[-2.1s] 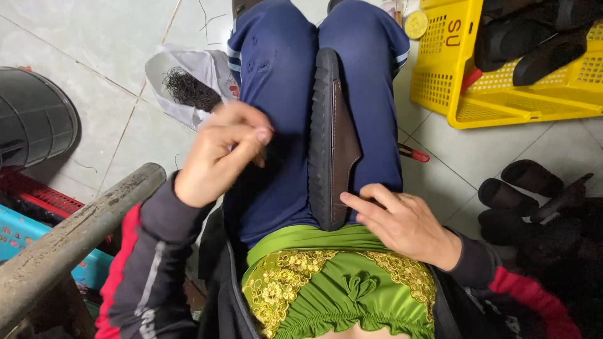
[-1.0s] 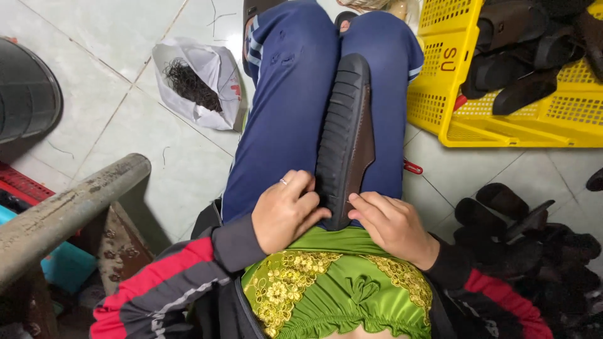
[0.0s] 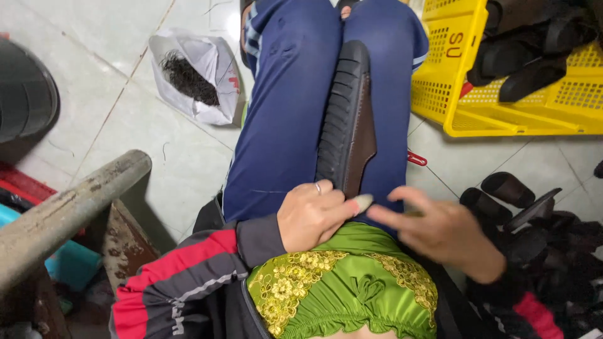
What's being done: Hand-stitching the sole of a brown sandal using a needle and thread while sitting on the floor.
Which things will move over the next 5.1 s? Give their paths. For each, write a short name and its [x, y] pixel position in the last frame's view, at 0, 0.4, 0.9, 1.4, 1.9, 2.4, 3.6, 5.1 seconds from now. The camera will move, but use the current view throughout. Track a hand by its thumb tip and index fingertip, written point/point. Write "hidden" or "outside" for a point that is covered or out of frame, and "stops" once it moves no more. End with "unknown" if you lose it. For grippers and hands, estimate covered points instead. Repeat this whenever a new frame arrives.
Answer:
brown sandal with black sole: [347, 129] [356, 133] [357, 134] [352, 137] [352, 143] [342, 131] [334, 110] [353, 113]
wooden-handled stitching awl: hidden hidden [369, 214] [391, 203] [387, 219] [374, 204] [361, 218] [393, 211]
left hand: [350, 209]/[360, 195] [345, 225]/[330, 227] [340, 224]/[326, 228] [334, 210]/[313, 205] [328, 116]/[350, 135] [329, 225]/[319, 154] [327, 216]/[298, 151] [336, 184]/[336, 131]
right hand: [406, 221]/[377, 207] [392, 231]/[381, 229] [377, 222]/[365, 212] [381, 223]/[386, 184] [367, 214]/[356, 209] [348, 203]/[353, 166] [330, 206]/[324, 188] [365, 202]/[374, 178]

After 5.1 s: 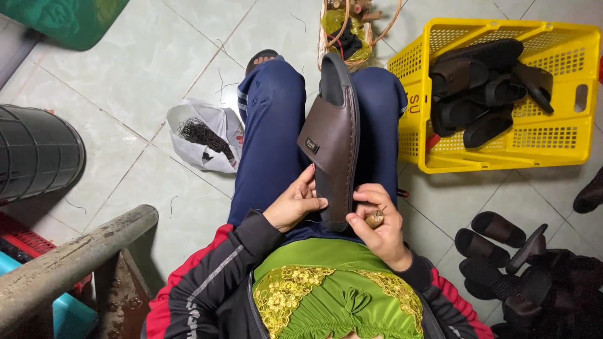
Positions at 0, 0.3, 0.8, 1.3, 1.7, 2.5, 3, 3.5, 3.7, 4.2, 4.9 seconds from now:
brown sandal with black sole: [334, 143] [334, 145] [333, 146] [334, 145] [348, 131] [356, 142] [327, 163] [332, 158] [332, 158] [329, 144] [330, 144]
wooden-handled stitching awl: [374, 218] [373, 220] [370, 220] [373, 215] [392, 204] [375, 200] [357, 216] hidden hidden hidden hidden
thin stitching thread: hidden hidden hidden hidden hidden hidden hidden [340, 207] [338, 207] [331, 194] hidden
left hand: [326, 206]/[322, 162] [326, 207]/[323, 161] [327, 207]/[323, 161] [322, 204]/[328, 161] [327, 205]/[314, 157] [344, 224]/[322, 165] [337, 242]/[315, 185] [236, 184]/[231, 185] [294, 201]/[294, 157] [338, 212]/[321, 152] [333, 218]/[323, 160]
right hand: [350, 213]/[355, 193] [348, 214]/[355, 194] [346, 215]/[353, 195] [351, 216]/[355, 194] [373, 197]/[382, 172] [357, 196]/[358, 177] [339, 224]/[339, 207] [474, 195]/[474, 178] [461, 175]/[467, 157] [354, 204]/[335, 188] [345, 206]/[335, 184]

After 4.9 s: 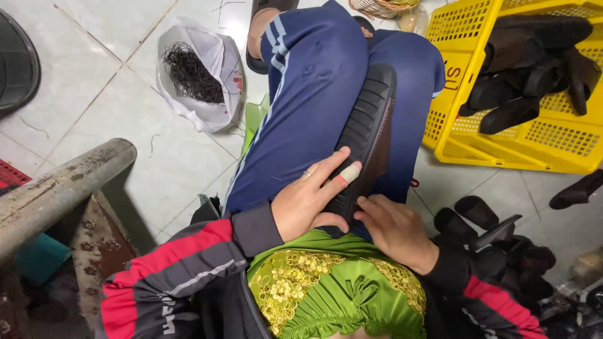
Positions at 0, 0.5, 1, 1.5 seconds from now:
left hand: [350, 234]/[354, 167] [340, 226]/[342, 226] [360, 220]/[355, 201] [353, 228]/[361, 220]
right hand: [360, 215]/[356, 192] [358, 222]/[360, 200] [405, 222]/[377, 202] [384, 223]/[382, 210]

